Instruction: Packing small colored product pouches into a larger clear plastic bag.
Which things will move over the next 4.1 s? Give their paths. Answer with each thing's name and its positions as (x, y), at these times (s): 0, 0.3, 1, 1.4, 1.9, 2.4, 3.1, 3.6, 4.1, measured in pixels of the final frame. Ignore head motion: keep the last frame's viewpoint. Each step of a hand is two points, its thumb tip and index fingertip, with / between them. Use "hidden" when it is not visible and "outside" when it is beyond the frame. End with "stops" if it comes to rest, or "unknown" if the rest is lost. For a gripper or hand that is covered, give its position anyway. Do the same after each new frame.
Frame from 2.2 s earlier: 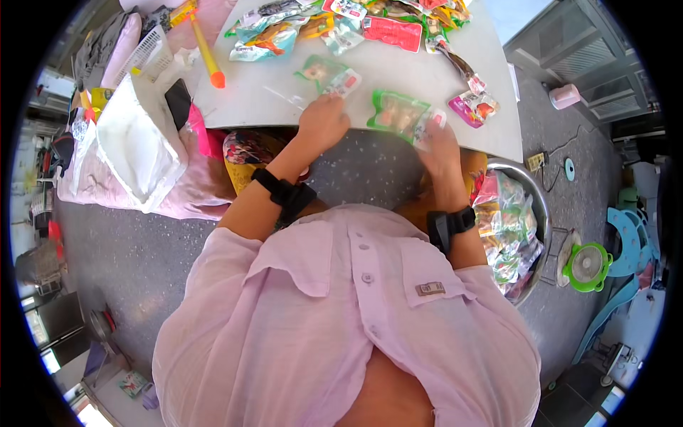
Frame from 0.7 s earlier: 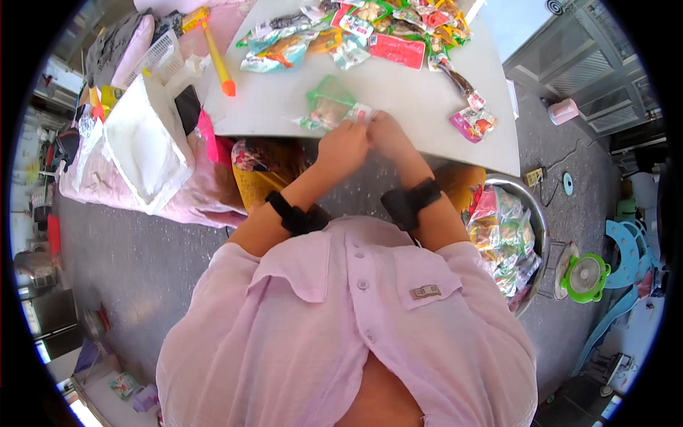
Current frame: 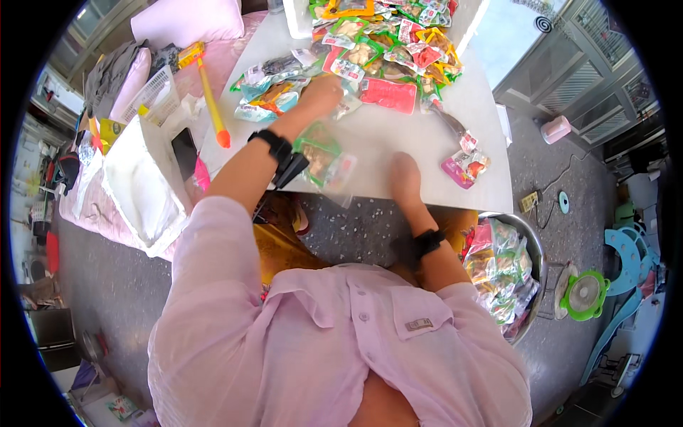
clear plastic zip bag: (324, 167) (324, 167) (324, 167) (324, 167) (324, 167) (316, 155) stops
green-edged snack pouch: (356, 59) (356, 59) (383, 148) (382, 206) (389, 208) (413, 183) (379, 182) (370, 178) (368, 165)
left hand: (338, 93)/(334, 91) (338, 71)/(330, 69) (358, 142)/(359, 130) (357, 188)/(363, 175) (357, 193)/(365, 181) (351, 191)/(344, 167) (340, 178)/(337, 177) (339, 173)/(338, 169) (345, 177)/(345, 168)
right hand: (395, 164)/(395, 157) (394, 169)/(394, 162) (416, 153)/(412, 149) (419, 208)/(412, 191) (410, 222)/(409, 202) (428, 195)/(422, 191) (395, 186)/(388, 186) (385, 178)/(380, 178) (378, 170)/(374, 168)

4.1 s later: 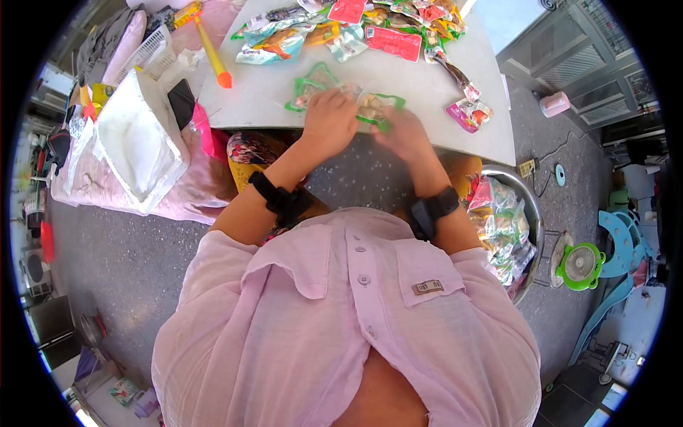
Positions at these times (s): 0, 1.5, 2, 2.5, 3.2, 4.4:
clear plastic zip bag: (320, 91) (332, 85) (344, 71) (378, 87) (397, 84) (533, 222)
green-edged snack pouch: (321, 78) (321, 78) (341, 81) (386, 103) (397, 98) (522, 221)
green-edged snack pouch: (303, 97) (322, 86) (334, 86) (381, 106) (390, 103) (511, 220)
green-edged snack pouch: (372, 108) (339, 84) (344, 73) (383, 100) (394, 94) (507, 214)
left hand: (350, 118)/(349, 109) (329, 117)/(335, 107) (316, 42)/(318, 47) (333, 77)/(336, 78) (356, 78)/(362, 77) (347, 142)/(350, 143)
right hand: (383, 113)/(377, 112) (375, 103)/(376, 87) (385, 69)/(386, 62) (408, 66)/(401, 64) (434, 67)/(428, 64) (518, 228)/(519, 225)

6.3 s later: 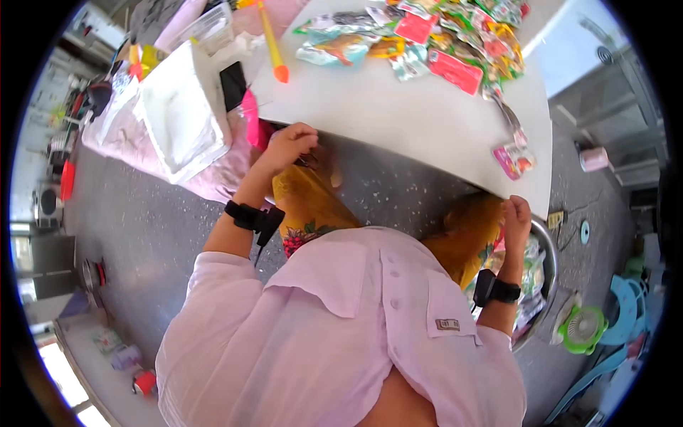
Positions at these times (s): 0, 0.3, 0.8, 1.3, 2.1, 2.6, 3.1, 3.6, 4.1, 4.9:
clear plastic zip bag: hidden hidden hidden (253, 109) (342, 89) (339, 95) (357, 101) (357, 101) (357, 101) (367, 112)
light blue chicken snack pouch: (410, 63) (410, 63) (410, 63) (410, 63) (410, 63) (407, 65) (451, 114) (430, 139) (435, 135) (453, 153)
left hand: (313, 141)/(314, 139) (210, 129)/(203, 122) (195, 144)/(191, 147) (285, 127)/(274, 138) (354, 109)/(346, 113) (373, 129)/(367, 129) (386, 130)/(383, 124) (393, 133)/(398, 119) (406, 128)/(400, 127) (400, 136)/(396, 132)
right hand: (507, 204)/(508, 199) (481, 180)/(483, 173) (467, 174)/(467, 169) (416, 155)/(417, 148) (392, 105)/(388, 110) (411, 77)/(411, 76) (475, 132)/(472, 128) (463, 169)/(457, 167) (471, 148)/(471, 146) (479, 163)/(477, 160)

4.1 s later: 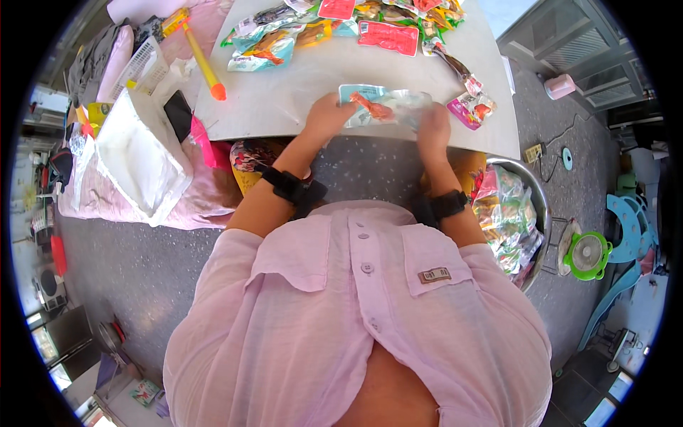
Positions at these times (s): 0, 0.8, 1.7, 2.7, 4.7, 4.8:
clear plastic zip bag: (302, 99) (310, 105) (322, 98) (327, 103) stops
light blue chicken snack pouch: (384, 108) (406, 124) (413, 119) (344, 116) (333, 88) (333, 88)
light blue chicken snack pouch: (263, 52) (263, 52) (263, 52) (263, 52) (234, 57) (233, 59)
left hand: (355, 108)/(349, 108) (351, 117)/(346, 114) (367, 110)/(364, 111) (368, 116)/(364, 116) (222, 55)/(219, 58) (216, 54)/(212, 57)
right hand: (425, 111)/(425, 109) (435, 125)/(433, 122) (438, 106)/(438, 102) (385, 120)/(381, 121) (401, 106)/(399, 101) (402, 106)/(400, 101)

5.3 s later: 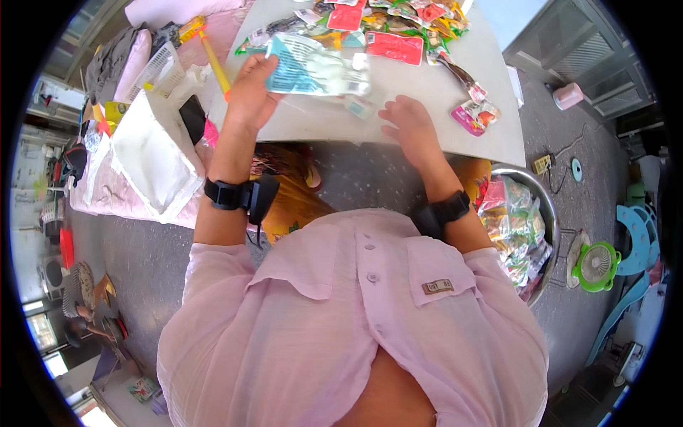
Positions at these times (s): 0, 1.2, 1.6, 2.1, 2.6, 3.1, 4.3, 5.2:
light blue chicken snack pouch: (317, 67) (428, 154) (428, 131) (420, 129) (402, 121) (345, 117) (330, 117) (330, 117)
left hand: (273, 60)/(276, 60) (385, 168)/(393, 166) (358, 127)/(348, 108) (362, 127)/(356, 128) (368, 124)/(364, 122) (369, 134)/(366, 132) (350, 49)/(351, 44) (320, 33)/(324, 31)
right hand: (398, 107)/(395, 104) (471, 137)/(442, 134) (460, 145)/(454, 137) (454, 142)/(447, 136) (432, 128)/(423, 122) (386, 126)/(386, 132) (405, 127)/(406, 117) (412, 108)/(415, 102)

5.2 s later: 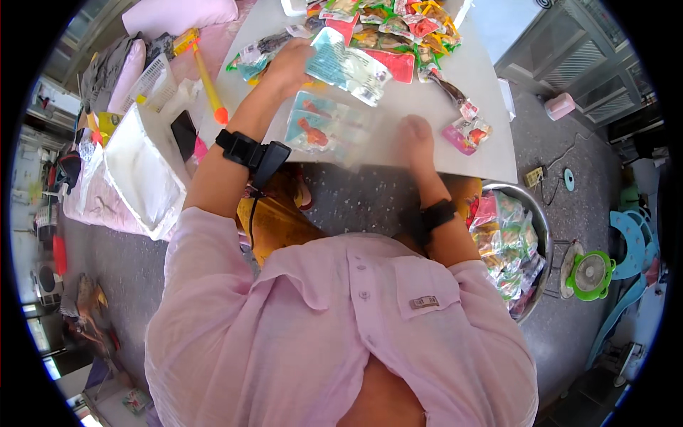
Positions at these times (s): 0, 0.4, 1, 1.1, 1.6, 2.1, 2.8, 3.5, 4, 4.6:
clear plastic zip bag: (329, 129) (329, 129) (329, 129) (329, 129) (329, 129) (329, 129) (329, 129) (326, 128) (324, 128) (314, 130)
light blue chicken snack pouch: (348, 66) (364, 102) (381, 125) (381, 125) (387, 130) (388, 132) (404, 165) (406, 159) (380, 146) (344, 132)
left hand: (309, 50)/(314, 48) (320, 77)/(326, 72) (348, 110)/(357, 103) (347, 111)/(353, 96) (384, 180)/(391, 166) (389, 197)/(397, 187) (376, 147)/(366, 126) (359, 142)/(354, 139) (358, 146)/(356, 143) (360, 149)/(358, 147)
right hand: (402, 125)/(405, 119) (418, 129)/(408, 122) (426, 133)/(419, 122) (426, 135)/(418, 124) (419, 148)/(388, 136) (400, 165)/(394, 144) (452, 195)/(427, 170) (435, 168)/(432, 157) (402, 141)/(392, 135) (382, 146)/(383, 149)

